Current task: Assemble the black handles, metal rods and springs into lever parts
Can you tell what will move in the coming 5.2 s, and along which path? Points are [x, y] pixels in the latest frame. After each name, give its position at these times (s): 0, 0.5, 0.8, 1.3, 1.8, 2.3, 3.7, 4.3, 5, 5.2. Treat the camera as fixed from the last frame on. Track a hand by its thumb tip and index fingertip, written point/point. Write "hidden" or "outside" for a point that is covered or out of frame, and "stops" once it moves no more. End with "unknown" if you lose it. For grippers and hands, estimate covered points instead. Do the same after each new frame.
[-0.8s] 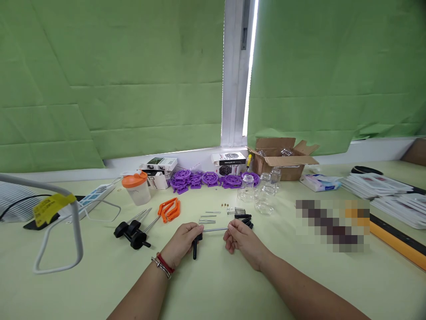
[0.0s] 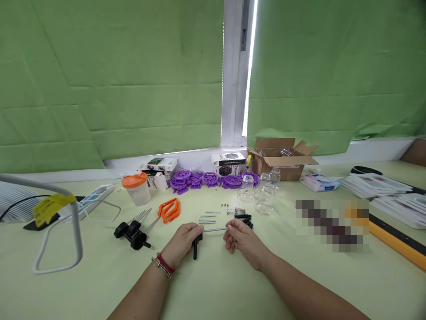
black crank handle with metal rod: [198, 237] [198, 237] [198, 237] [197, 237] [197, 237] [197, 237] [196, 234] [170, 221] [173, 227] [172, 227]
left hand: [204, 225]/[203, 238] [205, 225]/[203, 238] [205, 225]/[203, 238] [204, 225]/[202, 238] [204, 225]/[203, 238] [204, 225]/[202, 238] [208, 241]/[205, 235] [180, 215]/[173, 227] [181, 222]/[173, 232] [178, 216]/[170, 226]

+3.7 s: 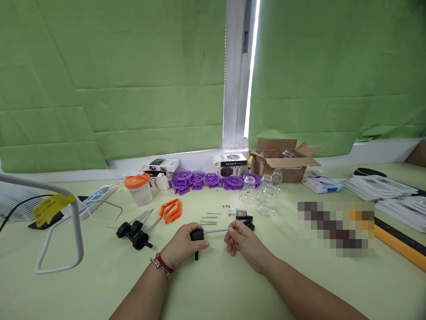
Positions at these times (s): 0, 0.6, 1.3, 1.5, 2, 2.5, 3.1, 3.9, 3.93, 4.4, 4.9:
black crank handle with metal rod: [198, 235] [172, 221] [174, 227] [173, 228] [167, 230] stops
black crank handle with metal rod: [140, 241] [140, 241] [140, 241] [140, 241] [144, 232] [147, 224] [193, 228] [190, 226] [190, 226] [192, 230] [198, 243]
small brass nut: [224, 206] [224, 206] [224, 206] [224, 206] [224, 206] [224, 206] [224, 206] [222, 206] [222, 206] [228, 214] hidden
left hand: [210, 242]/[206, 236] [181, 216]/[175, 228] [182, 223]/[174, 232] [180, 217]/[172, 226] [148, 227]/[142, 231] [152, 224]/[150, 224] [200, 229]/[201, 225] [199, 227]/[198, 223] [199, 227]/[198, 223] [200, 235]/[202, 228] [209, 248]/[209, 245]
right hand: [229, 227]/[231, 234] [229, 227]/[229, 232] [229, 228]/[229, 233] [229, 228]/[229, 233] [229, 228]/[229, 234] [229, 228]/[229, 234] [229, 214]/[229, 217] [224, 207]/[222, 208] [224, 206]/[222, 208] [229, 212]/[229, 219] [232, 227]/[234, 234]

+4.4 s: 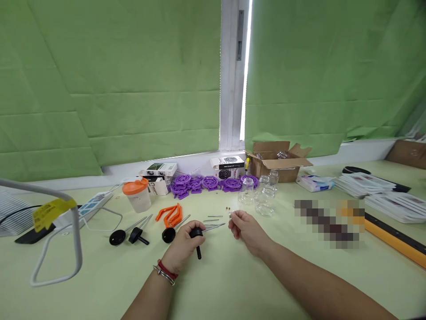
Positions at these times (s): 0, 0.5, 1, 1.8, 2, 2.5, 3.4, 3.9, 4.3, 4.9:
black crank handle with metal rod: [196, 233] [203, 245] stops
left hand: [204, 238]/[205, 230] [214, 251]/[213, 247] stops
right hand: [231, 214]/[232, 220] [234, 228]/[237, 235] [234, 229]/[237, 235] [234, 229]/[237, 238] [234, 227]/[236, 240] [235, 226]/[235, 239] [234, 228]/[236, 238] stops

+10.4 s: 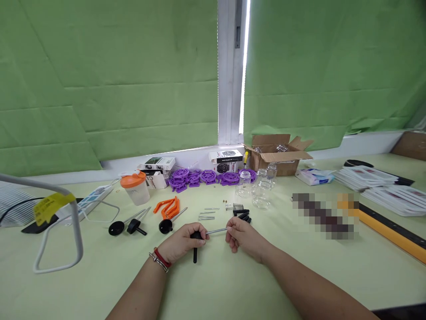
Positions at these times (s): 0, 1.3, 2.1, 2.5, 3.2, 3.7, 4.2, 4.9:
black crank handle with metal rod: [196, 236] [196, 237] [196, 237] [195, 237] [164, 218] [168, 226] [166, 227] [163, 227]
left hand: [206, 243]/[206, 240] [206, 243]/[206, 239] [206, 243]/[205, 240] [205, 243]/[205, 239] [174, 218]/[171, 210] [171, 228]/[176, 224] [170, 228]/[174, 224] [138, 217]/[134, 215]

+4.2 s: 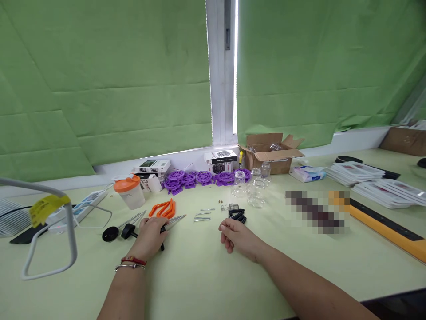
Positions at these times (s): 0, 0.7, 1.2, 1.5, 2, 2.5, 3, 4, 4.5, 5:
black crank handle with metal rod: [128, 231] [129, 226] [132, 225] [132, 214] [181, 222] [179, 221] [181, 222] [182, 226] [189, 230] [190, 229]
small brass nut: [219, 202] [219, 202] [219, 202] [219, 202] [219, 202] hidden hidden [216, 206] [222, 215] hidden
left hand: [165, 231]/[169, 227] [133, 222]/[129, 220] [135, 222]/[131, 219] [137, 211]/[131, 205] [185, 215]/[184, 209] [185, 217]/[185, 213] [186, 218]/[186, 214] [187, 217]/[189, 216] [194, 223]/[197, 221] [194, 223]/[197, 222]
right hand: [221, 227]/[221, 233] [222, 226]/[222, 233] [222, 227]/[222, 233] [222, 227]/[222, 233] [224, 211]/[221, 211] [220, 202]/[219, 202] [221, 202]/[220, 203] [216, 206]/[217, 209] [222, 215]/[224, 218] [222, 215]/[224, 218]

